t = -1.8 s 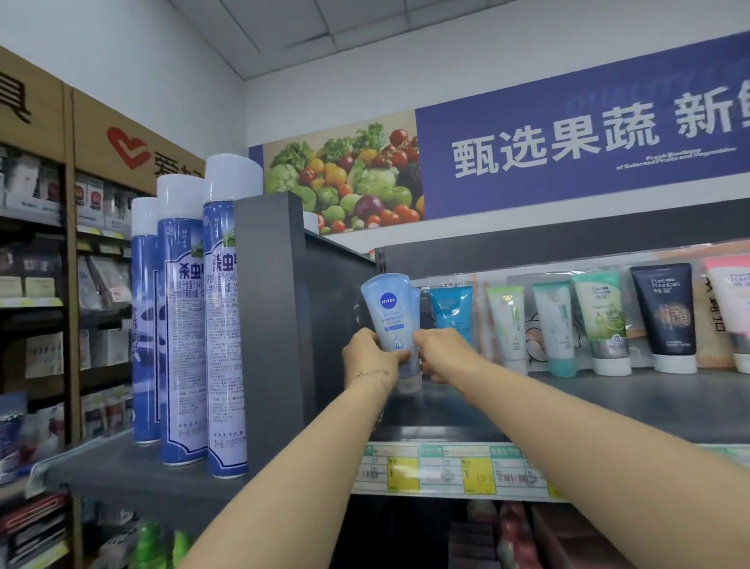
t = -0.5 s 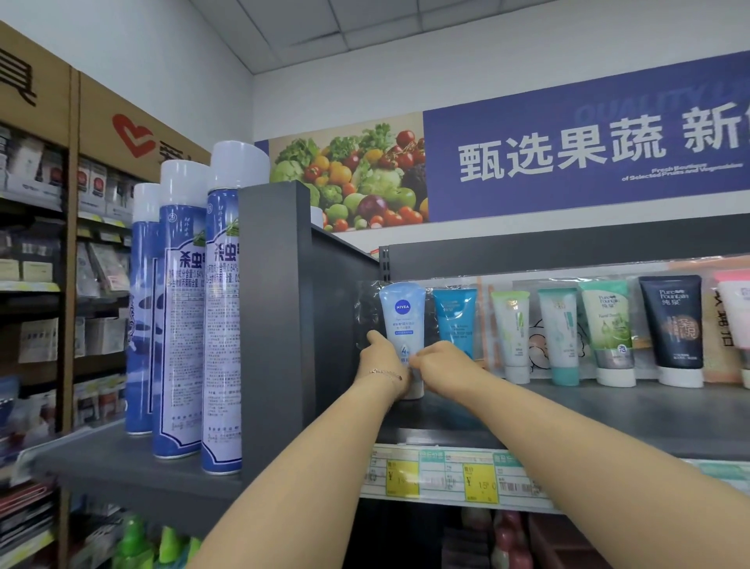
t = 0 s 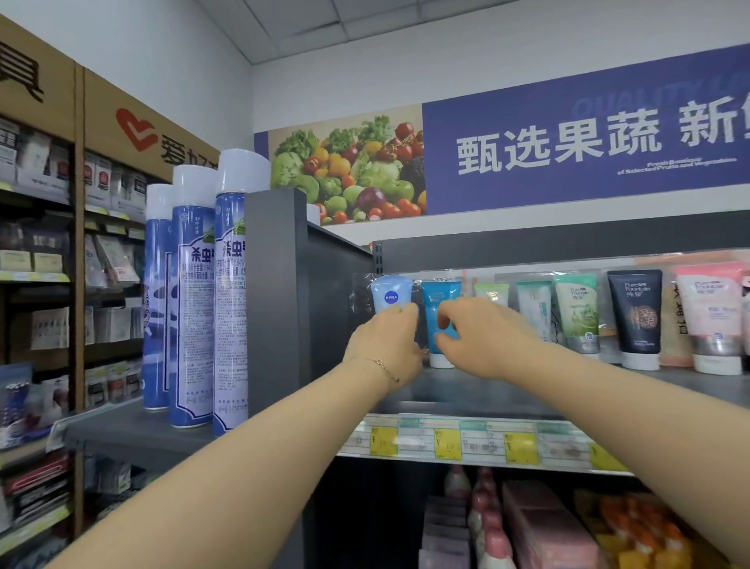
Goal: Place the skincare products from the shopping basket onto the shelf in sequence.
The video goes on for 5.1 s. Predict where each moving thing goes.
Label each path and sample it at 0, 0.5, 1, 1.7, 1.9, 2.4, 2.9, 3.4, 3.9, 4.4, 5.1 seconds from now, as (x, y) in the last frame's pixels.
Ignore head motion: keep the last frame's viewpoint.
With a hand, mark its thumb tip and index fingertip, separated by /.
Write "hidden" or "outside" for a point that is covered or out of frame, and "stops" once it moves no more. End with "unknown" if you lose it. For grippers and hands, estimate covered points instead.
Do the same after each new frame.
left hand: (414, 337)/(413, 319) (537, 442)/(535, 417) outside outside outside outside outside outside outside outside outside
right hand: (436, 324)/(440, 322) (538, 431)/(533, 405) outside outside outside outside outside outside unknown

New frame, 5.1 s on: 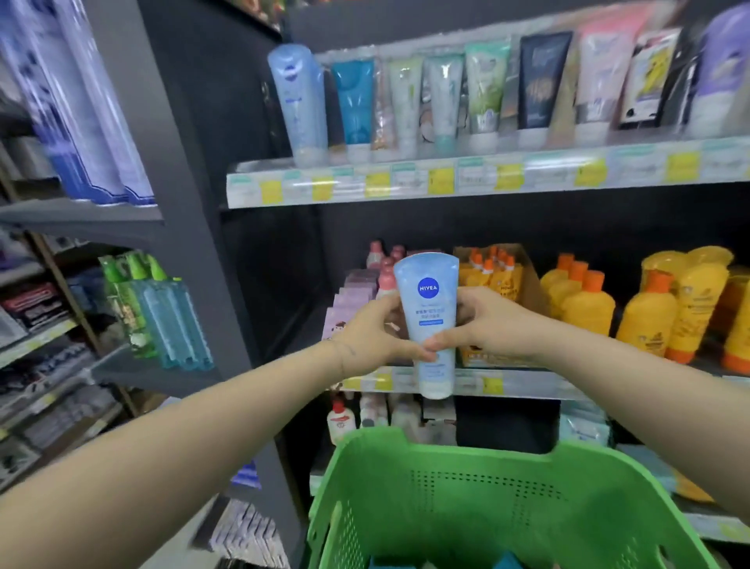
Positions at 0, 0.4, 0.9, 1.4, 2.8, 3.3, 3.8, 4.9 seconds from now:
light blue Nivea tube: (430, 323) (385, 229) (327, 117) (289, 74) (295, 101) (296, 118) stops
left hand: (444, 364)/(436, 316) (394, 262)/(383, 235) (334, 139)/(308, 120) (288, 92)/(272, 72) (286, 115)/(267, 96) (273, 113)/(270, 104) (330, 170)/(331, 151) (435, 423)/(431, 398)
right hand: (424, 345)/(412, 313) (385, 245)/(398, 233) (334, 146)/(350, 135) (305, 98)/(307, 87) (288, 125)/(281, 121) (295, 123)/(311, 102) (339, 132)/(345, 117) (449, 404)/(459, 403)

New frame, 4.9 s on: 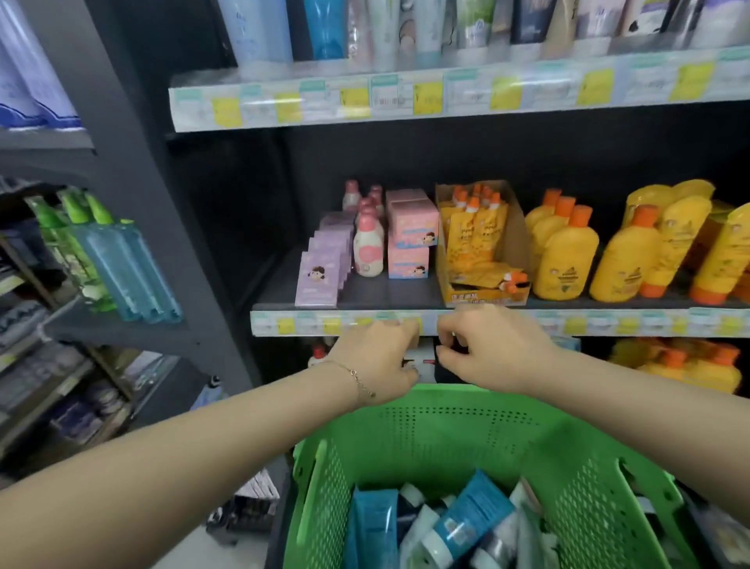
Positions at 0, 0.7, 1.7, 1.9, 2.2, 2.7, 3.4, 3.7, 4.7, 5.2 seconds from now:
light blue Nivea tube: hidden outside outside outside outside (422, 532) (438, 427) (429, 370) (298, 163) (232, 43)
left hand: (418, 361)/(414, 338) (435, 461)/(432, 437) outside outside outside/(420, 552) (416, 526)/(419, 500) (431, 414)/(424, 403) (421, 390)/(411, 344) (323, 199)/(316, 174) (264, 96)/(263, 70)
right hand: (432, 342)/(443, 340) (446, 455)/(448, 455) (444, 485)/(453, 477) (443, 481)/(451, 473) (447, 478)/(453, 470) (464, 477)/(457, 468) (431, 444)/(423, 413) (423, 384)/(416, 360) (315, 178)/(337, 169) (256, 74)/(285, 63)

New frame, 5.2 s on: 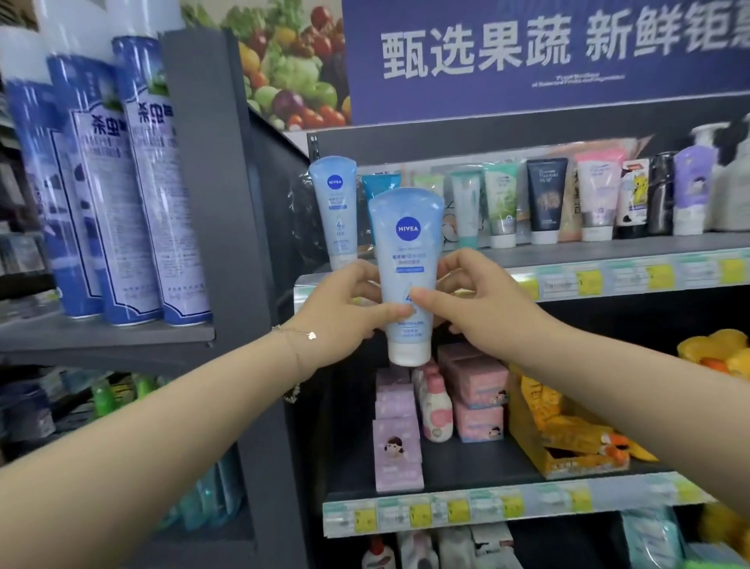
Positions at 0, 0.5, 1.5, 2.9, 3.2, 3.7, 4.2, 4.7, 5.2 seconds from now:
light blue Nivea tube: (408, 275) (380, 197) (340, 211) (331, 213) stops
left hand: (413, 305)/(399, 280) (390, 228)/(381, 213) (342, 228)/(328, 218) (525, 466)/(518, 447) (572, 552)/(561, 527) outside outside outside outside
right hand: (407, 289)/(425, 278) (411, 232)/(396, 198) (366, 235)/(345, 223) (528, 454)/(530, 437) (579, 548)/(578, 530) outside outside outside outside

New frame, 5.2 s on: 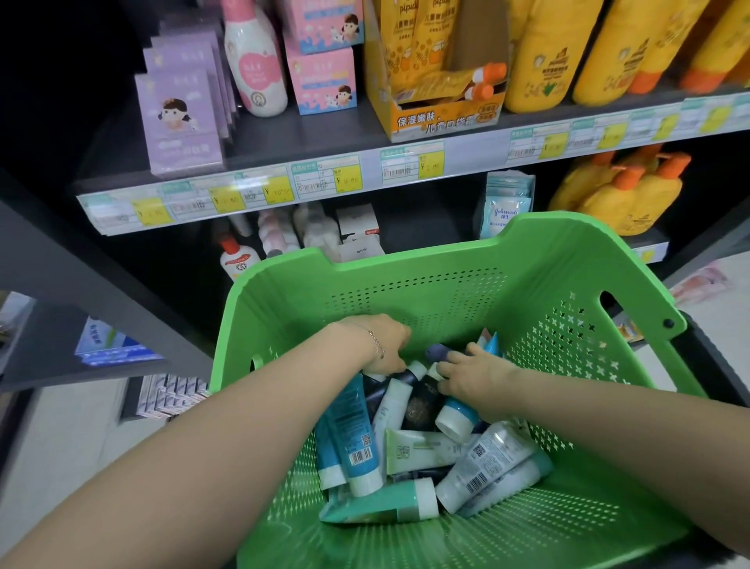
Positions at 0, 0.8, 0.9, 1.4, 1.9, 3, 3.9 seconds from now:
teal tube with white cap: (468, 397) (479, 301) (483, 270) outside outside hidden outside
left hand: (408, 360)/(403, 338) (429, 367)/(422, 296) (446, 351)/(439, 270) (424, 137)/(430, 96) outside unknown
right hand: (475, 404)/(443, 386) (453, 307)/(446, 266) (454, 276)/(450, 236) (483, 63)/outside outside unknown

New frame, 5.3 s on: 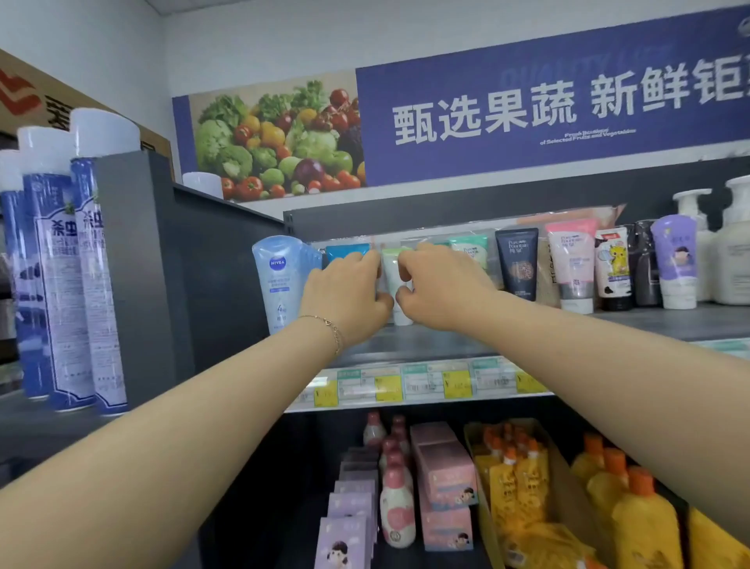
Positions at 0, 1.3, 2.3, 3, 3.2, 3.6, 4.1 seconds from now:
left hand: (383, 283)/(375, 271) outside outside outside outside outside outside
right hand: (401, 283)/(403, 274) outside outside outside outside outside outside

